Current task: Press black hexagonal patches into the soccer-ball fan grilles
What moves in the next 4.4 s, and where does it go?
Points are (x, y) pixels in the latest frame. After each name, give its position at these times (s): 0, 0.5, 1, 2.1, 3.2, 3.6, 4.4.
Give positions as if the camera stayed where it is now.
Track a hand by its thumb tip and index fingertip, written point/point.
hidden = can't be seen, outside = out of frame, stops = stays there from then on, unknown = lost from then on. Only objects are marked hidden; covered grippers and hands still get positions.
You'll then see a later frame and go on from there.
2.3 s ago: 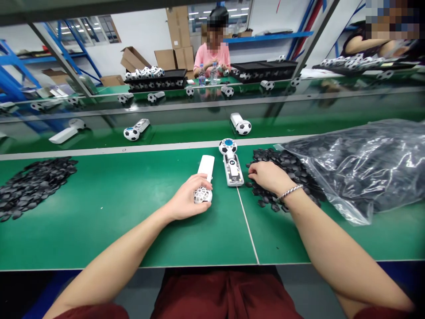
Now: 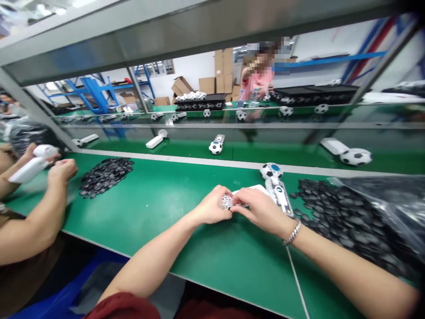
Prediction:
white soccer-ball handheld fan: (236, 196) (297, 149) (306, 133) (369, 165) stops
white soccer-ball handheld fan: (157, 139) (157, 139) (157, 139) (193, 136) (228, 202) (232, 202) (236, 202)
black hexagonal patch: hidden hidden hidden hidden hidden (253, 203) (239, 210)
left hand: (230, 214)/(232, 199) (236, 168)/(231, 159) (260, 152)/(255, 145) (197, 143)/(188, 145) (226, 217)/(228, 189) (229, 212)/(232, 190) (239, 215)/(239, 192)
right hand: (233, 207)/(236, 207) (342, 185)/(334, 185) (342, 185)/(320, 183) (349, 184)/(330, 178) (304, 205)/(294, 202) (256, 204)/(255, 205) (240, 212)/(245, 201)

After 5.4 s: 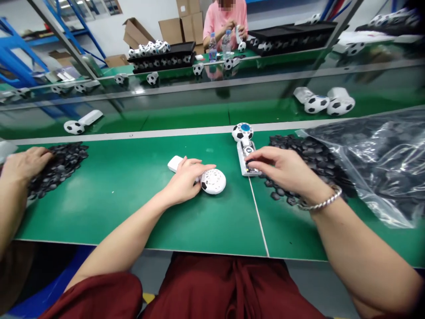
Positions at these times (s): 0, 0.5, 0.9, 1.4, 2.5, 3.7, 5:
white soccer-ball handheld fan: (205, 178) (203, 180) (203, 180) (205, 178) (210, 174) stops
black hexagonal patch: (249, 167) (215, 192) (215, 189) (213, 193) hidden hidden hidden
black hexagonal patch: hidden hidden hidden hidden (226, 183) (218, 190) hidden
left hand: (196, 182)/(214, 168) (223, 201)/(216, 168) (221, 195)/(216, 171) (216, 200)/(217, 173) (212, 200)/(224, 178) (219, 196)/(220, 176) (204, 192)/(205, 168)
right hand: (250, 163)/(245, 161) (219, 191)/(215, 194) (217, 190)/(213, 173) (274, 147)/(272, 149) (230, 186)/(224, 180) (219, 192)/(224, 190) (280, 152)/(279, 150)

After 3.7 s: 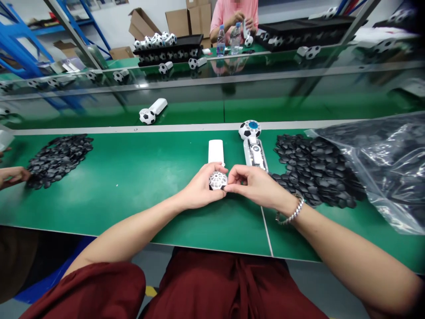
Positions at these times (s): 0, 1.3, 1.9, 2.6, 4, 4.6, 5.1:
white soccer-ball handheld fan: (216, 168) (219, 170) (214, 172) (205, 175) (210, 171) (207, 107) (235, 103)
black hexagonal patch: hidden hidden (254, 152) (213, 180) (205, 180) hidden hidden
left hand: (225, 193)/(226, 173) (209, 189)/(211, 165) (206, 188)/(211, 165) (204, 191)/(211, 168) (207, 185)/(209, 169) (197, 123)/(190, 114) (221, 124)/(225, 128)
right hand: (224, 189)/(230, 188) (288, 152)/(287, 149) (257, 155)/(253, 150) (217, 181)/(212, 183) (206, 180)/(212, 181) (252, 160)/(261, 146) (252, 162)/(261, 140)

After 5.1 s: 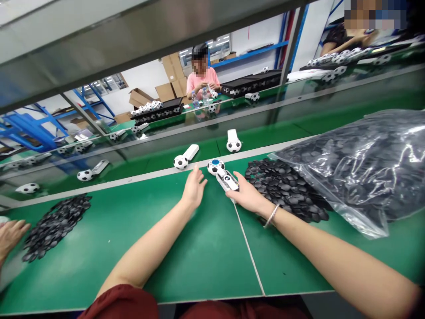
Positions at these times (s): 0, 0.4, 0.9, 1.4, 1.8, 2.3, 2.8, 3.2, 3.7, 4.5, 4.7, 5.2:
soccer-ball fan with blue center and clear handle: (223, 175) (207, 209) (214, 217) stops
left hand: (195, 166)/(201, 167) (186, 179)/(206, 181) (195, 185)/(215, 187) (197, 184)/(215, 183) (197, 183)/(216, 182) (197, 184)/(215, 184) (199, 185)/(216, 186) (198, 184)/(214, 185) (196, 186)/(212, 187) (199, 186)/(216, 183) stops
right hand: (227, 193)/(234, 171) (213, 213)/(209, 192) (229, 194)/(212, 187) (227, 195)/(207, 192) (227, 193)/(207, 191) (226, 196)/(209, 194) (225, 195)/(211, 192) (226, 195)/(210, 192) (228, 191)/(219, 178) (224, 198)/(208, 194) (225, 197)/(211, 191) (224, 198)/(210, 196)

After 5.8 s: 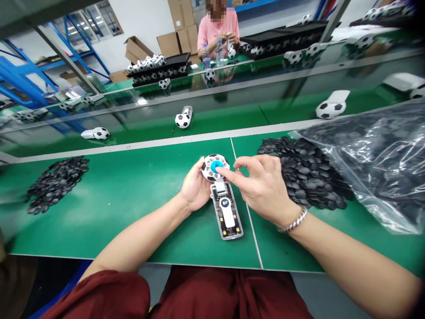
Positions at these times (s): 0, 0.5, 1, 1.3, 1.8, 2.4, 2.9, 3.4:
soccer-ball fan with blue center and clear handle: (222, 197) (222, 197) (221, 196) (226, 199) (225, 205) (223, 199) (223, 199) (219, 196)
right hand: (235, 174)/(218, 171) (244, 169)/(234, 145) (245, 160)/(234, 152) (260, 128)/(254, 107) (209, 140)/(203, 110) (269, 118)/(247, 119) (263, 131)/(241, 132) (242, 146)/(235, 142)

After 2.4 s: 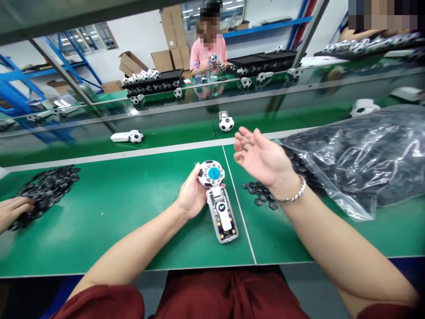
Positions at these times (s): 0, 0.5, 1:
right hand: (254, 129)/(236, 129) (249, 140)/(232, 140) (233, 152)/(227, 149)

